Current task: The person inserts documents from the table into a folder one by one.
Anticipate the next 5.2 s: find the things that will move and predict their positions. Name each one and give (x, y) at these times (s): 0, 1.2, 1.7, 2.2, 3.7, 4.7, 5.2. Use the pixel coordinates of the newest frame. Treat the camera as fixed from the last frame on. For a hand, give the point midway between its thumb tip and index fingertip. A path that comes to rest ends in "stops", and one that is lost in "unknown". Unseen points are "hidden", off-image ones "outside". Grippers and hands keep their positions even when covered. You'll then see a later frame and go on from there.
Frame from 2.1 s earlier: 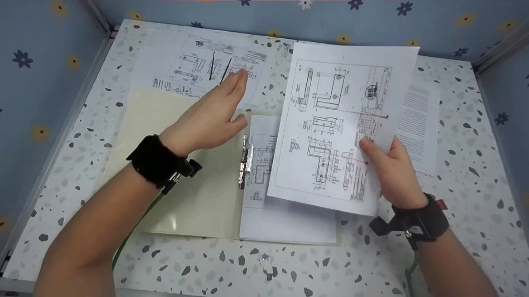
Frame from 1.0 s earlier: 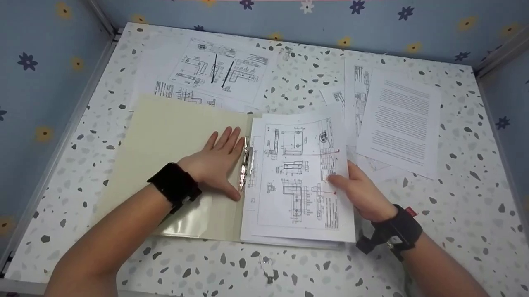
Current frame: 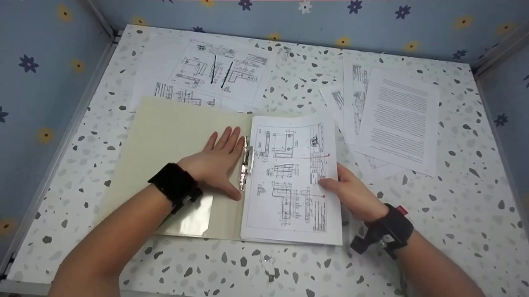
printed text sheet: (398, 123) (398, 123) (398, 123) (398, 123) (400, 119) (411, 121) (415, 117)

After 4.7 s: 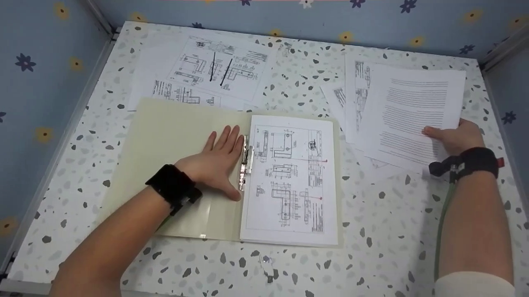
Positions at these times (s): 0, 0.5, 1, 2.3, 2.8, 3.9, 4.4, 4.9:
printed text sheet: (415, 120) (419, 115) hidden (295, 177) stops
right hand: (428, 123) (456, 107) unknown

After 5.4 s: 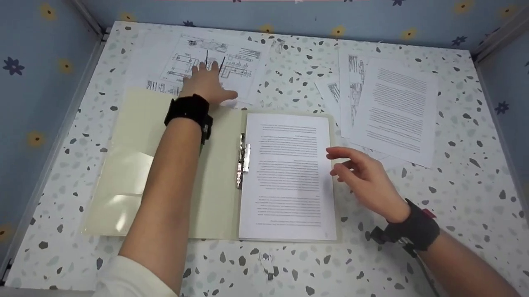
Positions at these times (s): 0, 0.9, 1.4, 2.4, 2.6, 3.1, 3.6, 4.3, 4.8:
technical drawing sheet with two black lines: (213, 66) (219, 67) (220, 66) (317, 99) (335, 118) (342, 117) (353, 104) (317, 145) (297, 167)
left hand: (222, 75) (246, 85) (236, 78) (323, 93) (328, 117) (322, 155) (316, 140) (227, 154) (228, 165)
right hand: (325, 155) (323, 156) (325, 155) (368, 106) (368, 107) (358, 114) (357, 115) (332, 143) (310, 165)

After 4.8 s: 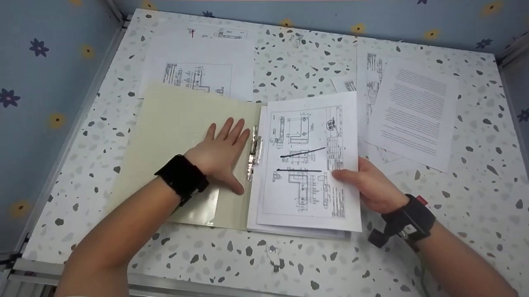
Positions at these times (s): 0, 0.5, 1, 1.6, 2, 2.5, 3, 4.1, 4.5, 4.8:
technical drawing sheet with two black lines: (309, 162) (303, 166) (300, 168) stops
printed text sheet: (412, 114) (412, 114) (412, 114) (412, 114) (412, 114) (412, 114) (412, 114) (419, 108) (430, 100) (432, 89)
right hand: (322, 161) (320, 165) (314, 167) (332, 162) (347, 155) (370, 132) (439, 101) (444, 103) (440, 102) (444, 94)

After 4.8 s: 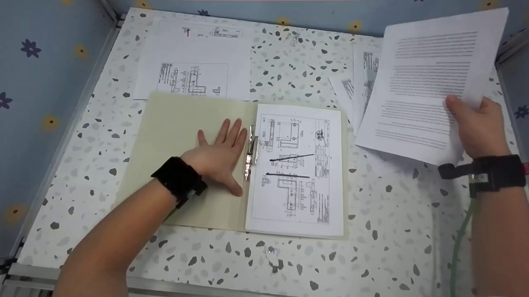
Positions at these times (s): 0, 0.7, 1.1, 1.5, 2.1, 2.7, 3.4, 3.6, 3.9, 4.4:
printed text sheet: (430, 89) (379, 112) (343, 139) (323, 155) (304, 169) (299, 169) stops
right hand: (441, 92) (392, 113) (357, 138) (339, 151) (319, 166) (314, 165) (315, 163) (322, 161) (346, 148) (344, 152)

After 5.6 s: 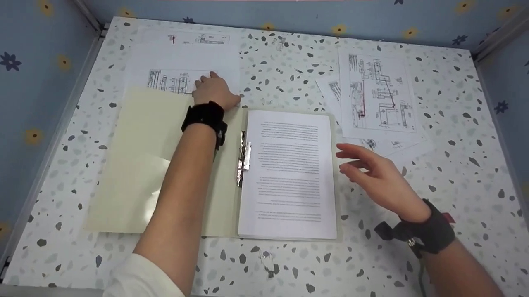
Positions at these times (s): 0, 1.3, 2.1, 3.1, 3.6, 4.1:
half-blank technical drawing sheet: (185, 78) (200, 72) (344, 130) (333, 157) (356, 132) (311, 162)
left hand: (219, 81) (221, 56) (336, 129) (306, 169) (235, 136) (232, 167)
right hand: (332, 154) (333, 152) (374, 110) (350, 143) (368, 134) (329, 155)

